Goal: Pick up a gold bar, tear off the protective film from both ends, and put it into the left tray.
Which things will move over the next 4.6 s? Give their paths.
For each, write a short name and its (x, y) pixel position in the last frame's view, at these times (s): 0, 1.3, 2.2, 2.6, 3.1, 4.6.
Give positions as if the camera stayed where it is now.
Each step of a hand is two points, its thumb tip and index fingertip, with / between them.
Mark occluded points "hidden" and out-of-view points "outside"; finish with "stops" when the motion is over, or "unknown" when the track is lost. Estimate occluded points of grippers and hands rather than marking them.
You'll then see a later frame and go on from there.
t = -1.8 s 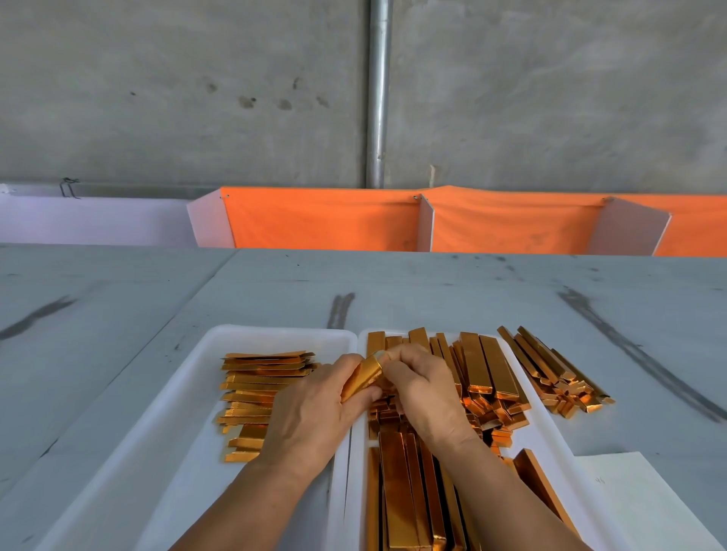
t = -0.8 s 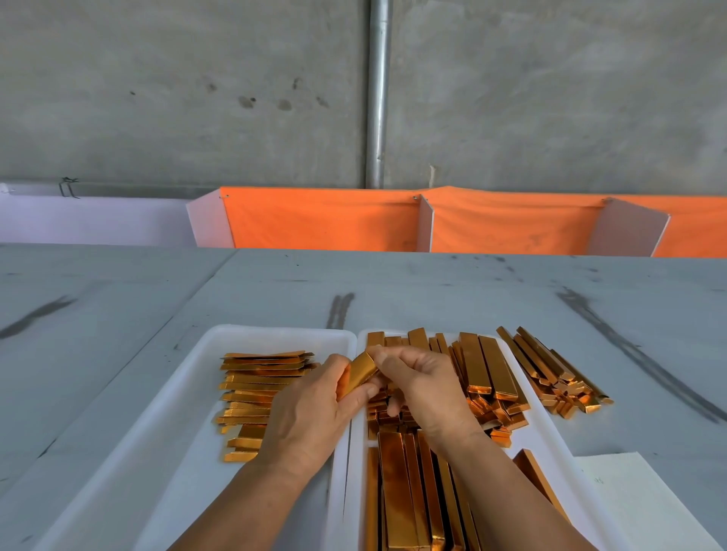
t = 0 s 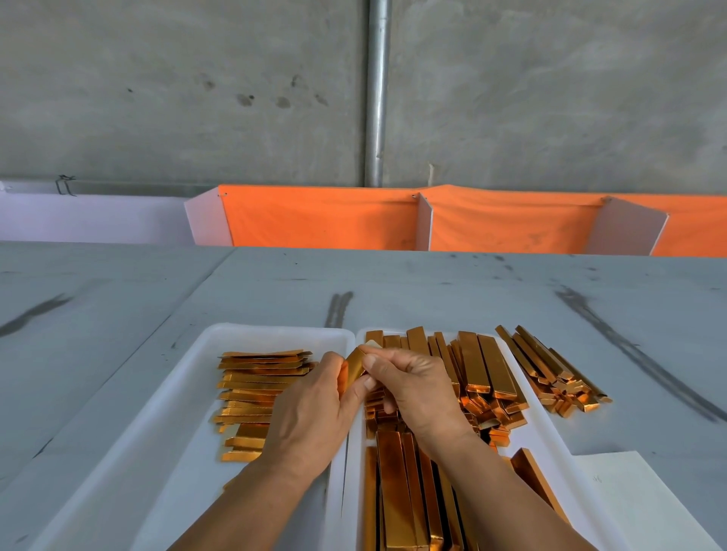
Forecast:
left hand: (374, 382)/(347, 374) (379, 392)/(356, 375) (389, 395)/(358, 381) (389, 396)/(358, 383) (387, 397)/(358, 381) (375, 388)/(355, 370)
right hand: (367, 356)/(359, 347) (382, 344)/(366, 359) (377, 350)/(373, 367) (373, 352)/(373, 366) (372, 354)/(375, 360) (369, 357)/(359, 358)

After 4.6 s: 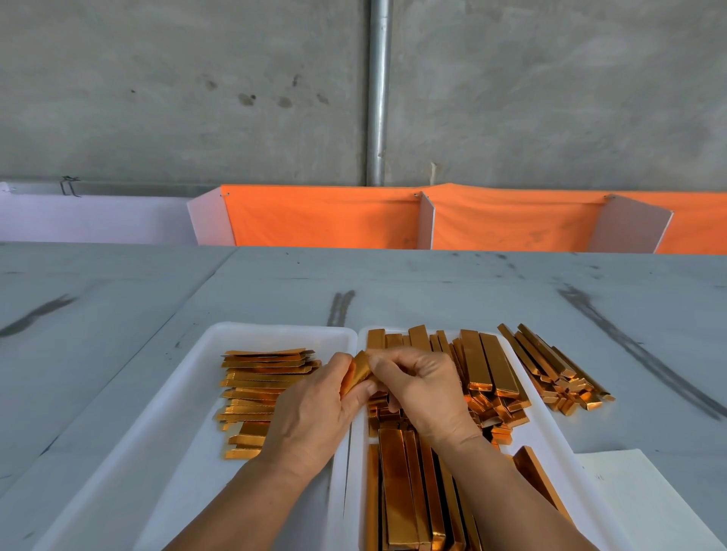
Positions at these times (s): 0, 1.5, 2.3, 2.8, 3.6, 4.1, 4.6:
gold foil bar-shaped box: (356, 373) (355, 393) (370, 366) (334, 343) (332, 348) (346, 350) (428, 395)
left hand: (377, 385)/(357, 368) (351, 363)/(362, 355) (361, 367)/(371, 354) (337, 351)/(340, 344) (349, 359)/(357, 352) (355, 364)/(364, 352) (433, 421)/(431, 384)
right hand: (371, 355)/(361, 356) (385, 341)/(374, 337) (378, 349)/(373, 339) (370, 352)/(364, 350) (348, 372)/(362, 357) (380, 335)/(371, 349) (432, 379)/(432, 360)

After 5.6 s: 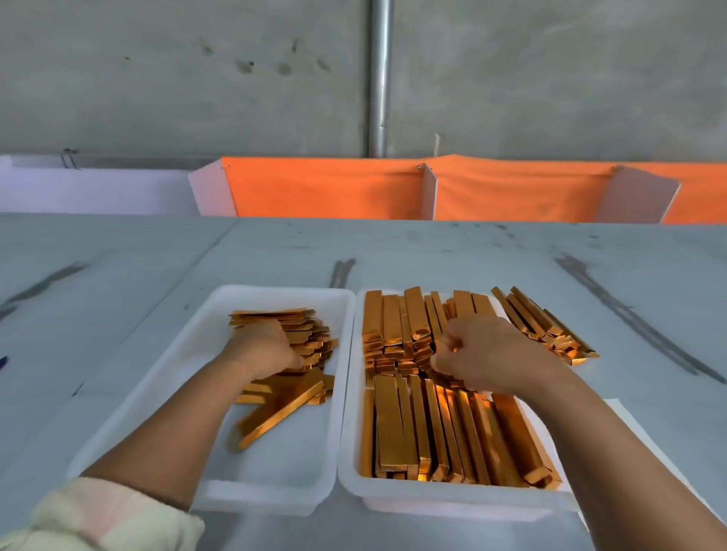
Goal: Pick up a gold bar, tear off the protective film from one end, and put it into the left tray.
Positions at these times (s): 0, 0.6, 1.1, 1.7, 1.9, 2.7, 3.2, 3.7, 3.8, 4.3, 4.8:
gold foil bar-shaped box: (281, 412) (280, 383) (348, 325) (353, 315) (353, 316) (347, 307) (349, 310) (358, 315) stops
left hand: (303, 362)/(288, 359) (295, 360)/(299, 363) (347, 326)/(359, 326) (368, 336)/(352, 335) (377, 341)/(350, 320) (360, 326)/(338, 322) (363, 326)/(344, 323) (370, 335)/(354, 328) (370, 335)/(354, 329) (371, 339)/(355, 329) (373, 341)/(355, 333)
right hand: (435, 352)/(443, 360) (357, 325)/(357, 338) (370, 313)/(367, 320) (377, 304)/(373, 310) (381, 301)/(376, 307) (370, 310)/(365, 296) (356, 319)/(354, 311) (381, 305)/(373, 299) (376, 305)/(369, 294) (374, 308)/(366, 303) (381, 311)/(368, 307)

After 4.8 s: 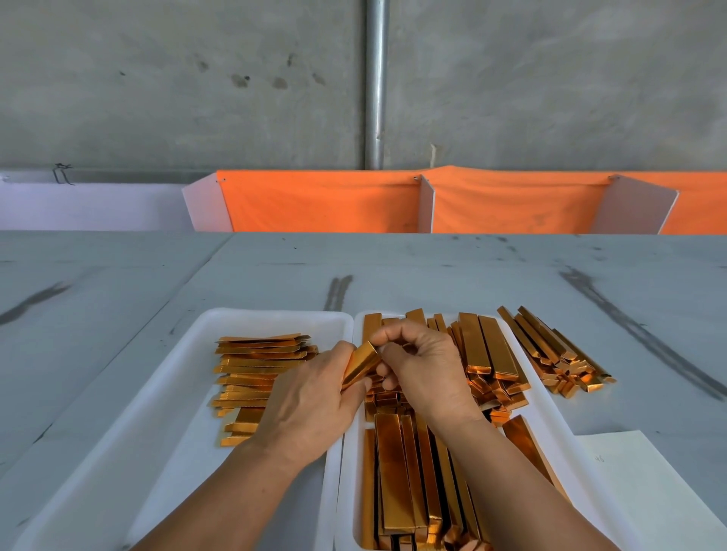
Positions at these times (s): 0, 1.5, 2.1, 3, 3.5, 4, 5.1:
left hand: (374, 375)/(355, 367) (369, 363)/(354, 339) (377, 366)/(358, 343) (384, 374)/(368, 345) (388, 374)/(371, 344) (385, 375)/(368, 344) (384, 373)/(367, 339)
right hand: (382, 341)/(368, 338) (364, 345)/(356, 328) (384, 323)/(374, 310) (373, 336)/(369, 342) (375, 340)/(376, 344) (379, 336)/(369, 342) (378, 338)/(369, 335)

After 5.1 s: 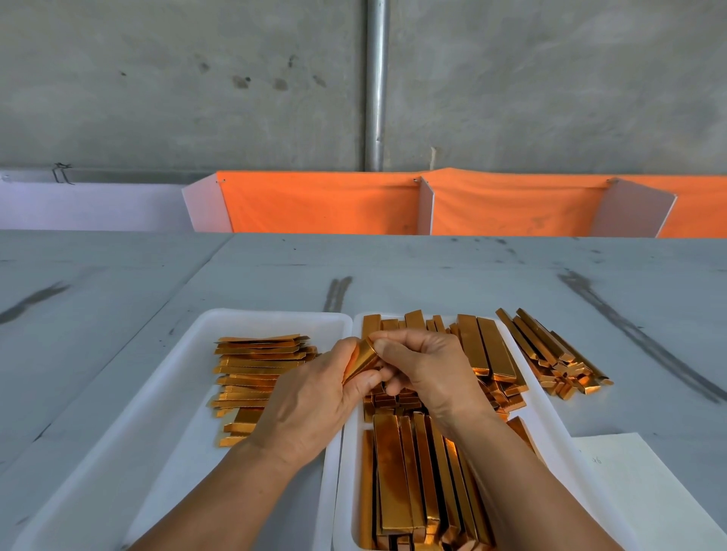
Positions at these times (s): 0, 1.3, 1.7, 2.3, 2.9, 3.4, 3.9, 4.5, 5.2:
gold foil bar-shaped box: (360, 358) (344, 341) (327, 330) (337, 339) (351, 351) (362, 362) (363, 364) (359, 362) (352, 352)
left hand: (383, 374)/(366, 340) (352, 347)/(321, 305) (355, 346)/(347, 314) (353, 347)/(329, 358) (369, 364)/(341, 359) (380, 377)/(353, 366) (384, 384)/(358, 362) (380, 378)/(355, 364) (369, 365)/(346, 356)
right hand: (378, 340)/(368, 336) (395, 331)/(387, 323) (374, 341)/(360, 338) (372, 336)/(363, 333) (374, 348)/(366, 339) (378, 357)/(369, 359) (379, 339)/(372, 332) (379, 335)/(365, 342) (363, 346)/(355, 324)

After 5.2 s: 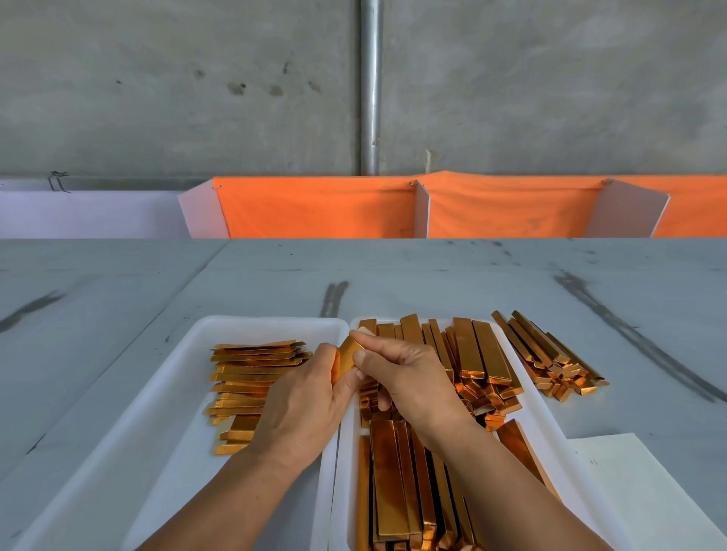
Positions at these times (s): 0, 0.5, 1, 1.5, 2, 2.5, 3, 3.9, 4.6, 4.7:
gold foil bar-shaped box: (346, 358) (347, 355) (347, 357) (347, 358) (358, 356) (359, 363) stops
left hand: (364, 371)/(341, 361) (365, 368)/(346, 350) (366, 367)/(346, 358) (365, 370)/(347, 354) (373, 377)/(354, 356) (378, 380)/(358, 364) (387, 383)/(364, 368) (377, 381)/(360, 357) stops
right hand: (358, 351)/(349, 329) (359, 345)/(349, 331) (359, 346)/(353, 335) (361, 347)/(350, 340) (385, 331)/(362, 338) (366, 343)/(362, 346) (373, 348)/(374, 353) (373, 338)/(367, 348) stops

